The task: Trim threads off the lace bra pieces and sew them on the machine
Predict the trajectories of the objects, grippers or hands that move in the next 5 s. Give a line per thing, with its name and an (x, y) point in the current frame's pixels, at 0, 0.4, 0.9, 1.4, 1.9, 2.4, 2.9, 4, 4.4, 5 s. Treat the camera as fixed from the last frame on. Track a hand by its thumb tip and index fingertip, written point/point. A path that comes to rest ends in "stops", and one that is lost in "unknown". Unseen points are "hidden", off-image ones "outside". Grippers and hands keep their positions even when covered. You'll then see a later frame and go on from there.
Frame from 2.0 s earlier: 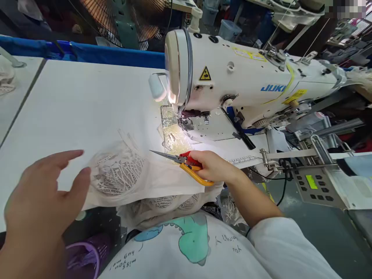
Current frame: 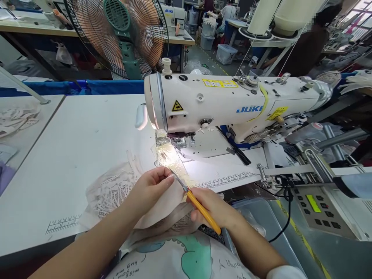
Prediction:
scissors with red and orange handles: (193, 198) (193, 195) (200, 181) (199, 184) (198, 185) (226, 181) (234, 177) (228, 200) (223, 182) (170, 186)
pale lace bra piece: (133, 198) (133, 197) (141, 199) (136, 199) (132, 197) (148, 211) (153, 215) (144, 211) (140, 202) (142, 211)
left hand: (179, 177)/(171, 183) (178, 176)/(171, 183) (175, 190)/(181, 167) (174, 189)/(177, 189) (170, 190)/(175, 189) (138, 202)/(138, 203) (142, 203)/(151, 202) (131, 197)/(127, 207) (138, 185)/(136, 192) (144, 192)/(140, 204)
right hand: (184, 219)/(194, 208) (182, 214)/(197, 208) (182, 188)/(188, 183) (179, 191)/(188, 185) (186, 188)/(192, 183) (207, 183)/(214, 184) (212, 181)/(220, 183) (212, 197)/(217, 200) (209, 183)/(214, 182) (163, 195)/(161, 190)

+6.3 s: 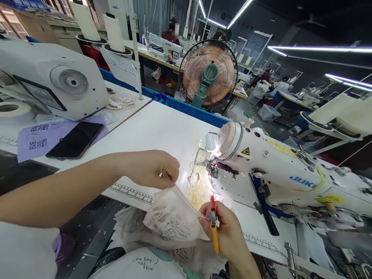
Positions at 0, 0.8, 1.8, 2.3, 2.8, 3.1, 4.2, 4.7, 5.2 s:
scissors with red and orange handles: (213, 220) (204, 197) (218, 188) (223, 181) (228, 180) (226, 204) (205, 208) (203, 207) (211, 214)
pale lace bra piece: (174, 219) (180, 216) (183, 221) (182, 219) (186, 217) (173, 212) (167, 210) (166, 209) (175, 209)
left hand: (173, 182)/(165, 190) (191, 190)/(187, 186) (195, 185)/(184, 195) (196, 188)/(185, 195) unknown
right hand: (200, 223)/(204, 221) (190, 196)/(199, 196) (198, 185)/(204, 184) (197, 184)/(209, 186) (203, 179)/(213, 183) (216, 221)/(211, 205) (192, 223)/(209, 222) (191, 214)/(208, 220) (200, 231)/(219, 225)

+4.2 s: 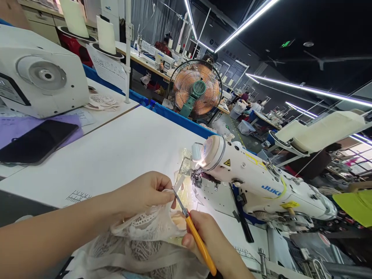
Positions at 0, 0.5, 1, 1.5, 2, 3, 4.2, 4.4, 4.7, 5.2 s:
scissors with red and orange handles: (189, 221) (187, 219) (193, 226) (187, 222) (189, 217) (187, 237) (227, 193) (225, 197) stops
pale lace bra piece: (151, 225) (151, 224) (161, 223) (164, 223) (167, 222) (113, 258) (153, 192) (143, 190) (143, 191) (148, 191)
left hand: (178, 200)/(172, 207) (178, 200)/(168, 205) (177, 198)/(169, 203) (180, 201)/(171, 202) (183, 197)/(174, 203) (110, 191)/(104, 181) (150, 156)/(144, 157) unknown
right hand: (177, 238)/(194, 235) (176, 228)/(192, 233) (184, 246)/(203, 238) (178, 242)/(195, 232) (182, 230)/(203, 230) (179, 243)/(185, 240) (214, 191)/(214, 195) (169, 196)/(172, 183) (146, 191)/(150, 177) (154, 193)/(151, 192)

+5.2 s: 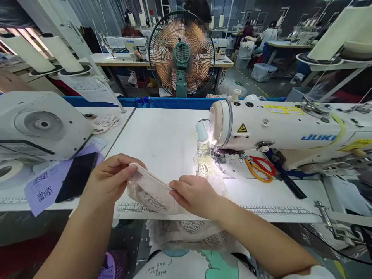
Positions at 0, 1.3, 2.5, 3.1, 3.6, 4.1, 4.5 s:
pale lace bra piece: (163, 194) (161, 199) (185, 213) (179, 195) (185, 195) (179, 198) (176, 190)
left hand: (142, 166)/(139, 166) (141, 178)/(140, 180) (182, 198)/(180, 199) (182, 176)/(179, 181) unknown
right hand: (171, 191)/(170, 189) (173, 208)/(176, 209) (183, 200)/(185, 203) (221, 193)/(215, 180) (228, 187)/(229, 188) (223, 190)/(227, 188) (219, 184)/(219, 180)

